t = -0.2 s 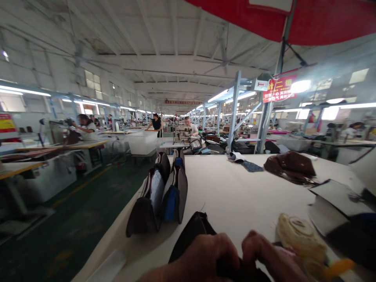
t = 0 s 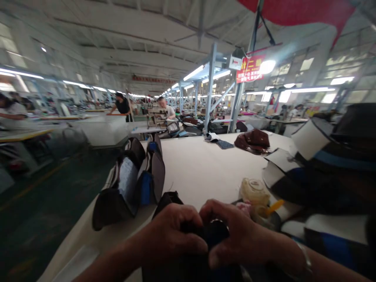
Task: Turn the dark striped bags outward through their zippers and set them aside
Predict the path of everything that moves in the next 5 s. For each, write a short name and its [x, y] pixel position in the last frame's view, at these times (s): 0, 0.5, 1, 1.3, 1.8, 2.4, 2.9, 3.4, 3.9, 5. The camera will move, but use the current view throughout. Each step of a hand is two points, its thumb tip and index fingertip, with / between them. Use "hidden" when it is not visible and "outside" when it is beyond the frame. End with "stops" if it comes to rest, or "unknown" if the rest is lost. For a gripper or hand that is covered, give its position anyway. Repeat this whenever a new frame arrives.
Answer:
dark bag with blue stripe: [188, 247] [202, 242] [205, 237] [206, 236] [206, 236] [205, 237] [214, 239] [210, 236] [202, 238] [207, 240]
left hand: [207, 256]/[200, 242] [209, 233]/[208, 235] [211, 234]/[208, 236] [210, 228]/[209, 233] [212, 224]/[208, 232] [215, 212]/[199, 232] [216, 228]/[211, 240] [193, 206]/[192, 215] [204, 236]/[200, 236] [206, 233]/[198, 235]
right hand: [207, 280]/[204, 228] [218, 241]/[220, 231] [220, 228]/[221, 228] [221, 234]/[220, 223] [218, 226]/[218, 223] [222, 231]/[218, 232] [226, 233]/[229, 233] [214, 225]/[216, 214] [209, 237]/[214, 229] [211, 235]/[213, 230]

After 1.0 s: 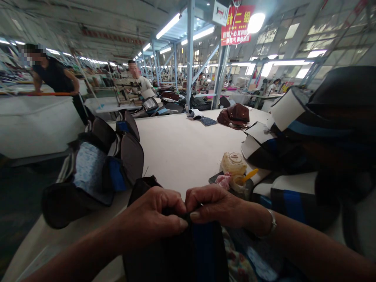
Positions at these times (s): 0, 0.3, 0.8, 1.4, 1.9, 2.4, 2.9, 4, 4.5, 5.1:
dark bag with blue stripe: [175, 235] [176, 233] [177, 231] [177, 231] [186, 235] [182, 231] [170, 237] [179, 234] [180, 231] [176, 231]
left hand: [183, 227]/[180, 229] [181, 221]/[181, 225] [185, 216]/[180, 224] [189, 201]/[170, 226] [189, 221]/[183, 235] [161, 198]/[160, 209] [174, 233]/[171, 231] [177, 227]/[167, 230] [169, 217]/[173, 225] [177, 213]/[171, 229]
right hand: [192, 223]/[195, 219] [193, 229]/[193, 214] [192, 217]/[192, 212] [197, 218]/[193, 220] [200, 225]/[204, 223] [185, 219]/[190, 201] [178, 236]/[187, 222] [183, 228]/[186, 220] [185, 220]/[183, 215] [191, 223]/[185, 229]

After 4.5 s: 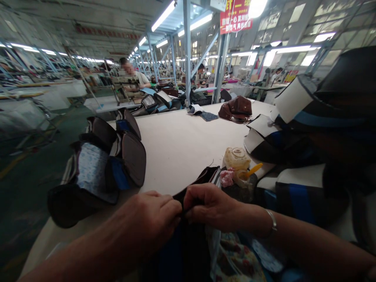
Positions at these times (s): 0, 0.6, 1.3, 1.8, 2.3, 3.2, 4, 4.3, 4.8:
dark bag with blue stripe: [183, 231] [179, 233] [186, 243] [180, 248] [179, 218] [185, 228] [185, 243] stops
left hand: [172, 217]/[176, 225] [179, 213]/[174, 230] [186, 228]/[180, 244] [174, 231]/[163, 244] [156, 184]/[159, 187] [187, 174]/[183, 190] [205, 248]/[200, 244] [204, 242]/[199, 244] [201, 238]/[195, 240]
right hand: [188, 219]/[186, 215] [194, 223]/[188, 230] [190, 233]/[199, 239] [184, 240]/[203, 238] [211, 200]/[212, 189] [217, 221]/[220, 214] [205, 264]/[210, 225] [201, 252]/[210, 227] [206, 232]/[206, 227]

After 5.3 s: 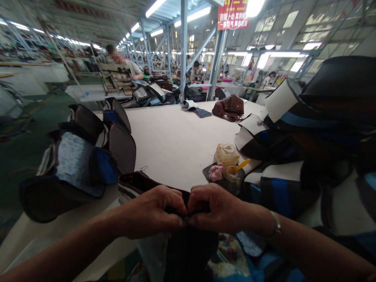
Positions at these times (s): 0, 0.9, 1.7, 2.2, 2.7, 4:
dark bag with blue stripe: [170, 233] [170, 234] [178, 233] [163, 234] [152, 240] [161, 238]
left hand: [185, 230]/[184, 232] [180, 225]/[188, 227] [189, 224]/[184, 235] [143, 215]/[138, 227] [159, 240]/[155, 241] [170, 231]/[151, 253]
right hand: [192, 224]/[193, 218] [197, 225]/[200, 232] [201, 227]/[204, 230] [180, 239]/[186, 205] [168, 249]/[179, 220] [182, 231]/[176, 234]

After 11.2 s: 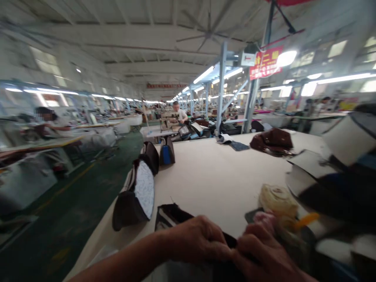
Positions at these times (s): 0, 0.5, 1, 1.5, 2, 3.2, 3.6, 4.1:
dark bag with blue stripe: [191, 247] [224, 269] [214, 257] [203, 266] [204, 263] [208, 268] [205, 272] [204, 271]
left hand: [236, 261]/[225, 266] [228, 253]/[227, 264] [206, 224]/[201, 233] [218, 259]/[212, 257] [223, 248]/[214, 253] [209, 244]/[206, 263] [217, 248]/[204, 264] [208, 225]/[203, 253]

